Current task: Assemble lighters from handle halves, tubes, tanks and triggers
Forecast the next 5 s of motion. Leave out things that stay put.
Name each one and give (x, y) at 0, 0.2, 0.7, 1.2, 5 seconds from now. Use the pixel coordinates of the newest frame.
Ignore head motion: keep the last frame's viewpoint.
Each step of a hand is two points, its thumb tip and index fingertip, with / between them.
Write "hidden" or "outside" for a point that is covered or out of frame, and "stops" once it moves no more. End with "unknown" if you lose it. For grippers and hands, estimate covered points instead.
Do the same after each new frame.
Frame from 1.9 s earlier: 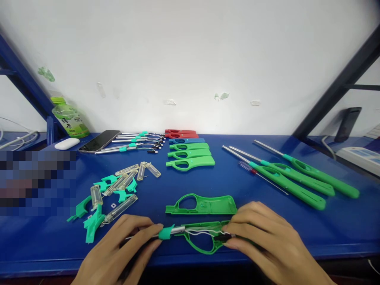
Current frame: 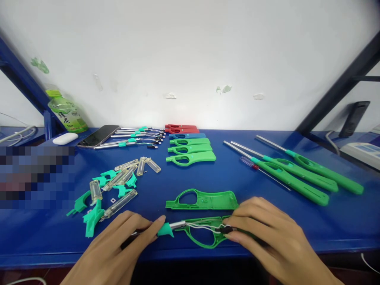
left hand: (125, 239)/(165, 222) (128, 238)/(165, 220) (134, 243)/(170, 219) unknown
right hand: (230, 233)/(225, 229) (230, 230)/(224, 226) (230, 232)/(225, 227) (229, 232)/(225, 227) (239, 235)/(228, 237)

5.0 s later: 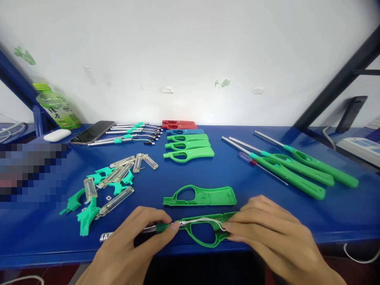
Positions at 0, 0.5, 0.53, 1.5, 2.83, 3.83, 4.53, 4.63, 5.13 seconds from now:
metal lighter tube with teal collar and wires: (161, 227) (165, 220) (165, 220) (164, 220) (131, 221) (139, 221) stops
green handle half with slot: (217, 219) (220, 215) (220, 214) (221, 218) (222, 217) (225, 215) stops
left hand: (147, 234)/(183, 226) (147, 226)/(182, 220) (147, 226)/(182, 220) (107, 192)/(117, 187) (172, 220)/(199, 210) (183, 217)/(205, 210) (183, 216)/(206, 214) stops
right hand: (237, 231)/(226, 233) (235, 227)/(226, 227) (235, 226)/(226, 227) (236, 227)/(227, 226) (229, 223)/(227, 223) stops

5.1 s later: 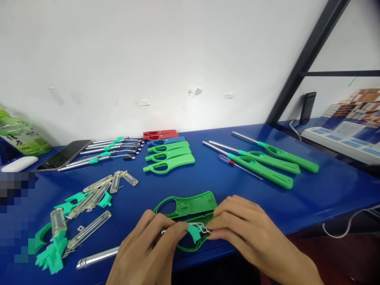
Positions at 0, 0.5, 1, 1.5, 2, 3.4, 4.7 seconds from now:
metal lighter tube with teal collar and wires: (112, 253) (112, 252) (114, 252) (115, 251) (115, 251) (120, 242) (127, 231)
green handle half with slot: (205, 223) (206, 223) (206, 222) (207, 222) (206, 222) (206, 231) (204, 234)
left hand: (164, 233)/(185, 227) (168, 233)/(187, 226) (167, 233)/(185, 224) (171, 232)/(186, 225) (173, 228)/(187, 225) (168, 228)/(189, 221) (163, 229)/(189, 218)

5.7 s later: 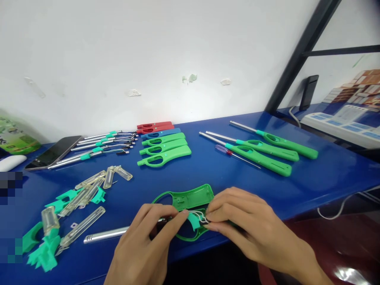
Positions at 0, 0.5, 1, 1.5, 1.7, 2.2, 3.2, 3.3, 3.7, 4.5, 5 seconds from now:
metal lighter tube with teal collar and wires: (120, 231) (121, 232) (121, 232) (120, 234) (121, 233) (118, 236) (117, 238) (119, 236) (122, 233) (121, 234) (119, 238)
green handle half with slot: (202, 229) (203, 229) (203, 229) (203, 231) (202, 233) (204, 224) (204, 227) (204, 227) (205, 226) (217, 227) (205, 232)
left hand: (161, 223)/(188, 211) (160, 222)/(187, 212) (161, 221)/(188, 212) (163, 222)/(188, 215) (165, 222)/(189, 216) (185, 229)/(190, 218) (186, 229)/(188, 217) (186, 230)/(189, 217) (187, 230)/(191, 220) stops
right hand: (208, 226)/(210, 227) (208, 227)/(210, 228) (209, 226)/(212, 227) (210, 225)/(211, 228) (208, 230)/(213, 232) (208, 230)/(214, 232) (216, 222)/(209, 225) (215, 222)/(209, 225) (214, 230)/(216, 235) (211, 214)/(201, 218) (213, 217)/(201, 216)

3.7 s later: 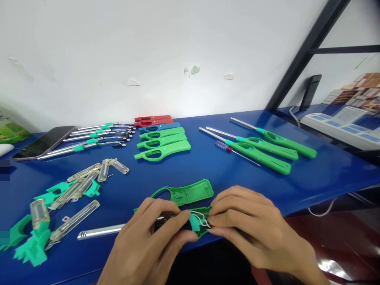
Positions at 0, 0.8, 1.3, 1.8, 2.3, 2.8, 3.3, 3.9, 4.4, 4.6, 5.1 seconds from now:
metal lighter tube with teal collar and wires: (117, 229) (115, 230) (112, 233) (109, 237) (109, 238) (113, 235) (112, 235) (113, 233) (115, 233) (116, 232) (153, 224)
green handle half with slot: (204, 222) (215, 223) (203, 228) (205, 225) (204, 225) (210, 214) (206, 215) (206, 214) (208, 213) (211, 216) (208, 216)
left hand: (185, 226)/(190, 216) (184, 228)/(189, 218) (181, 226)/(189, 218) (181, 229)/(188, 219) (181, 227)/(189, 218) (181, 228)/(192, 217) (175, 222)/(194, 216) (173, 222)/(191, 217) (173, 226)/(193, 211) (167, 230)/(191, 212) (139, 227)/(162, 216)
right hand: (213, 227)/(214, 231) (210, 211)/(199, 214) (212, 214)/(199, 212) (211, 208)/(199, 211) (208, 207)/(197, 209) (216, 235)/(214, 219) (218, 220)/(209, 225) (211, 220)/(207, 226) (212, 229)/(205, 219) (204, 240)/(197, 222) (204, 243)/(195, 224)

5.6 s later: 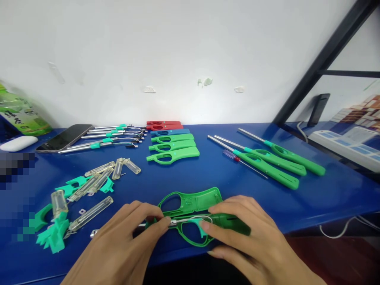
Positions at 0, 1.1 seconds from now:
metal lighter tube with teal collar and wires: (156, 223) (148, 231)
green handle half cover: (190, 202) (194, 192)
left hand: (146, 227)/(171, 222) (104, 201)/(117, 185)
right hand: (213, 247)/(202, 228) (230, 200)/(211, 187)

